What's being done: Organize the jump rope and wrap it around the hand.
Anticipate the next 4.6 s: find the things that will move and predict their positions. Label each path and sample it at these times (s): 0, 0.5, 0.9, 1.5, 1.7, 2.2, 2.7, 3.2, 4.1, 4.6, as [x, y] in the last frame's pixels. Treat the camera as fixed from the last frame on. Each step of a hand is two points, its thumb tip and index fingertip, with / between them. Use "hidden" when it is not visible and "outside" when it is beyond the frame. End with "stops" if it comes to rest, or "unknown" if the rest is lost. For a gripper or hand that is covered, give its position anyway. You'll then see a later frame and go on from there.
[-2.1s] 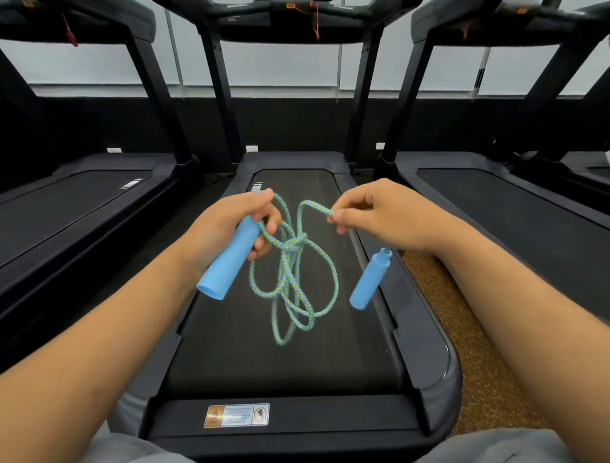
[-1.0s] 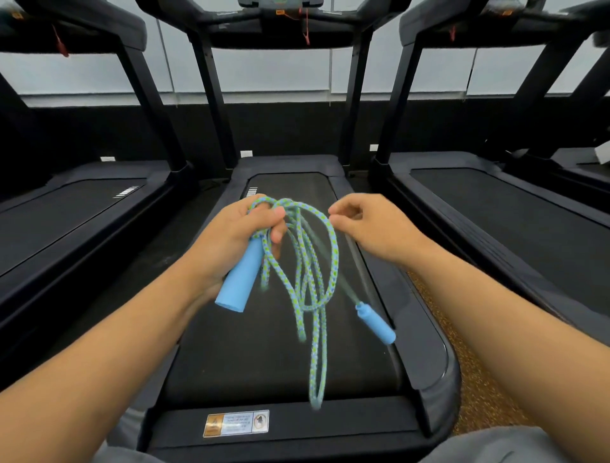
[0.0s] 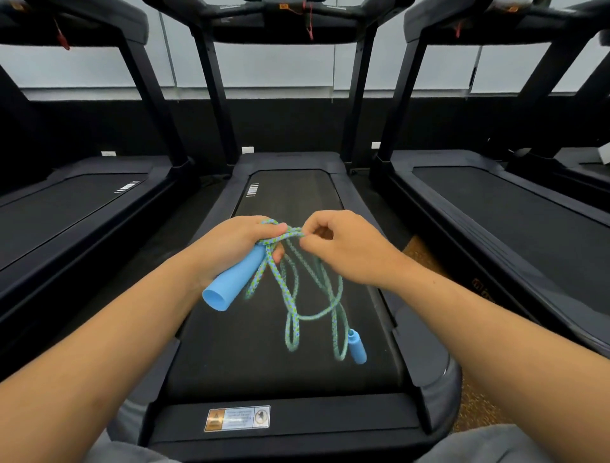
green jump rope with blue handles: [284, 272] [290, 282] [282, 289] [271, 298] [267, 300] [251, 288] [285, 288] [335, 267] [295, 313] [355, 281]
right hand: [304, 240]/[308, 249] [364, 151]/[364, 164] unknown

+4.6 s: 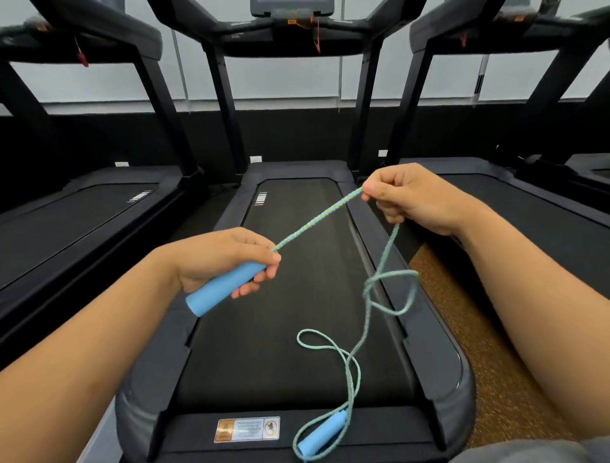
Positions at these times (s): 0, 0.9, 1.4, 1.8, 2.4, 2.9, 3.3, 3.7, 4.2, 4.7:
green jump rope with blue handles: [367, 291] [289, 312] [318, 287] [304, 268] [316, 252] [321, 245] [324, 266] [283, 235] [281, 249] [284, 244]
left hand: [284, 263]/[268, 279] [255, 257]/[285, 185] [307, 311]/[363, 271] [274, 224]/[291, 161] [237, 283]/[274, 234] [222, 243]/[242, 190] [268, 309]/[273, 304] [277, 219]/[301, 185] [285, 265]/[304, 219] [294, 253]/[305, 242]
right hand: [362, 183]/[364, 201] [294, 306]/[306, 324] [343, 210]/[351, 237] [310, 275]/[306, 301] [354, 254]/[362, 270] [389, 254]/[376, 262] [400, 202]/[391, 211] [338, 233]/[332, 243] [296, 272]/[292, 285] [322, 262]/[318, 254]

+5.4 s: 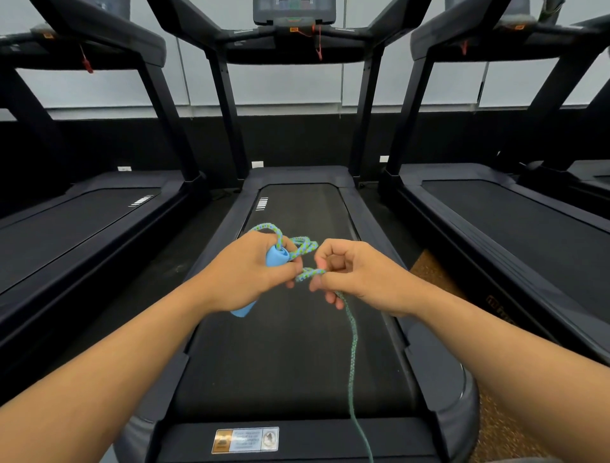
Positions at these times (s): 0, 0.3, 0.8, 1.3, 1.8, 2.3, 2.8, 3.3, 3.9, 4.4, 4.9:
green jump rope with blue handles: [294, 256] [294, 252] [288, 243] [297, 241] [302, 249] [297, 239] [279, 245] [284, 253] [306, 259] [350, 291] [330, 322]
left hand: [300, 265]/[293, 279] [299, 249]/[296, 259] [296, 244]/[296, 257] [291, 236]/[281, 259] [301, 231]/[291, 247] [302, 243]/[284, 256] [273, 243]/[265, 253] [295, 242]/[280, 255] [292, 262]/[280, 269] [340, 303]/[330, 301] [335, 297]/[330, 294]
right hand: [315, 285]/[323, 276] [324, 280]/[328, 273] [324, 256]/[320, 253] [347, 236]/[351, 229] [320, 256]/[321, 247] [319, 250]/[323, 238] [358, 232]/[359, 221] [313, 240]/[300, 236] [357, 204]/[351, 211] [385, 129]/[373, 137] [346, 388]/[349, 381]

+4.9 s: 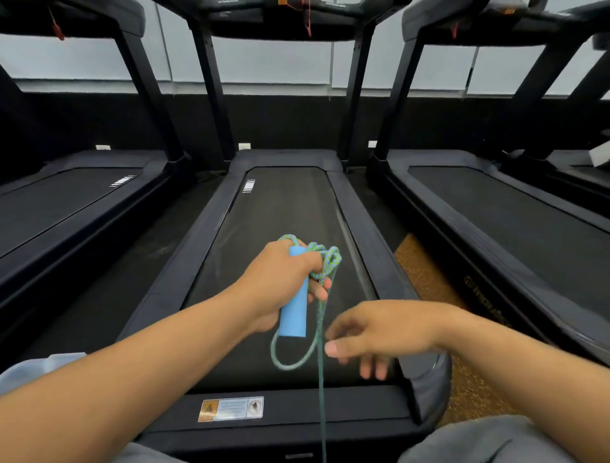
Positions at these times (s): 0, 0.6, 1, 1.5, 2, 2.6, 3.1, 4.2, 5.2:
green jump rope with blue handles: [313, 291] [331, 359] [308, 236] [285, 228] [287, 228] [289, 229] [286, 261] [297, 243] [272, 242]
left hand: [318, 268]/[312, 264] [343, 352]/[341, 346] [308, 223]/[300, 217] [271, 211]/[264, 203] unknown

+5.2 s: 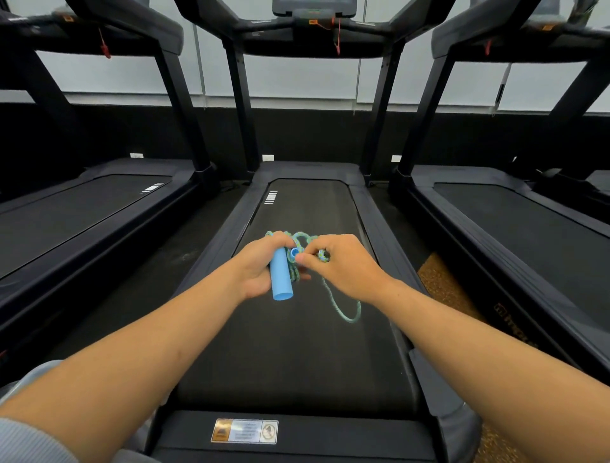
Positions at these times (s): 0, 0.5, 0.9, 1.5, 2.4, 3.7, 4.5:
green jump rope with blue handles: [297, 263] [309, 252] [312, 252] [306, 241] [313, 251] [291, 245] [307, 261]
left hand: [298, 250]/[301, 247] [312, 236]/[299, 232] [317, 241]/[306, 236] [303, 227]/[291, 238] [311, 234]/[314, 235] [282, 226]/[285, 227] [302, 236]/[297, 236]
right hand: [298, 256]/[302, 267] [312, 224]/[307, 234] [316, 235]/[321, 213] [305, 227]/[324, 226] [333, 234]/[328, 234] [347, 296]/[347, 293] [319, 216]/[306, 216]

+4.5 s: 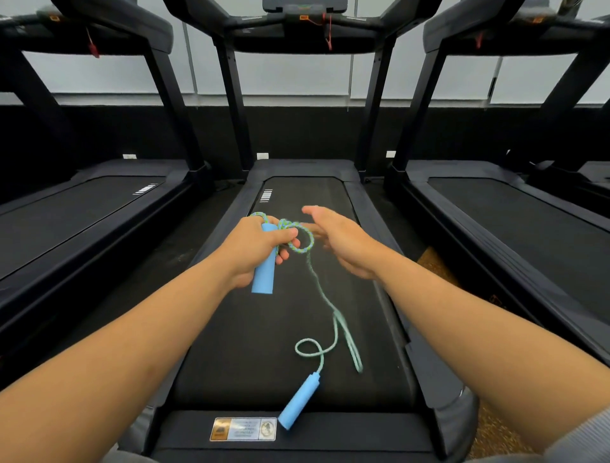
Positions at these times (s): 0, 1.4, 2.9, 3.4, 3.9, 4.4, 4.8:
green jump rope with blue handles: [300, 258] [253, 207] [278, 251] [299, 239] [250, 216] [308, 261] [276, 211]
left hand: [295, 233]/[290, 234] [256, 162]/[260, 158] [269, 270]/[305, 242] [308, 245]/[347, 208] [255, 211]/[272, 175] [302, 284]/[344, 250] [283, 215]/[313, 170]
right hand: [312, 213]/[299, 213] [279, 242]/[291, 265] [305, 218]/[312, 232] [324, 209]/[319, 224] [287, 286]/[293, 308] [324, 178]/[330, 196] [296, 241]/[299, 263]

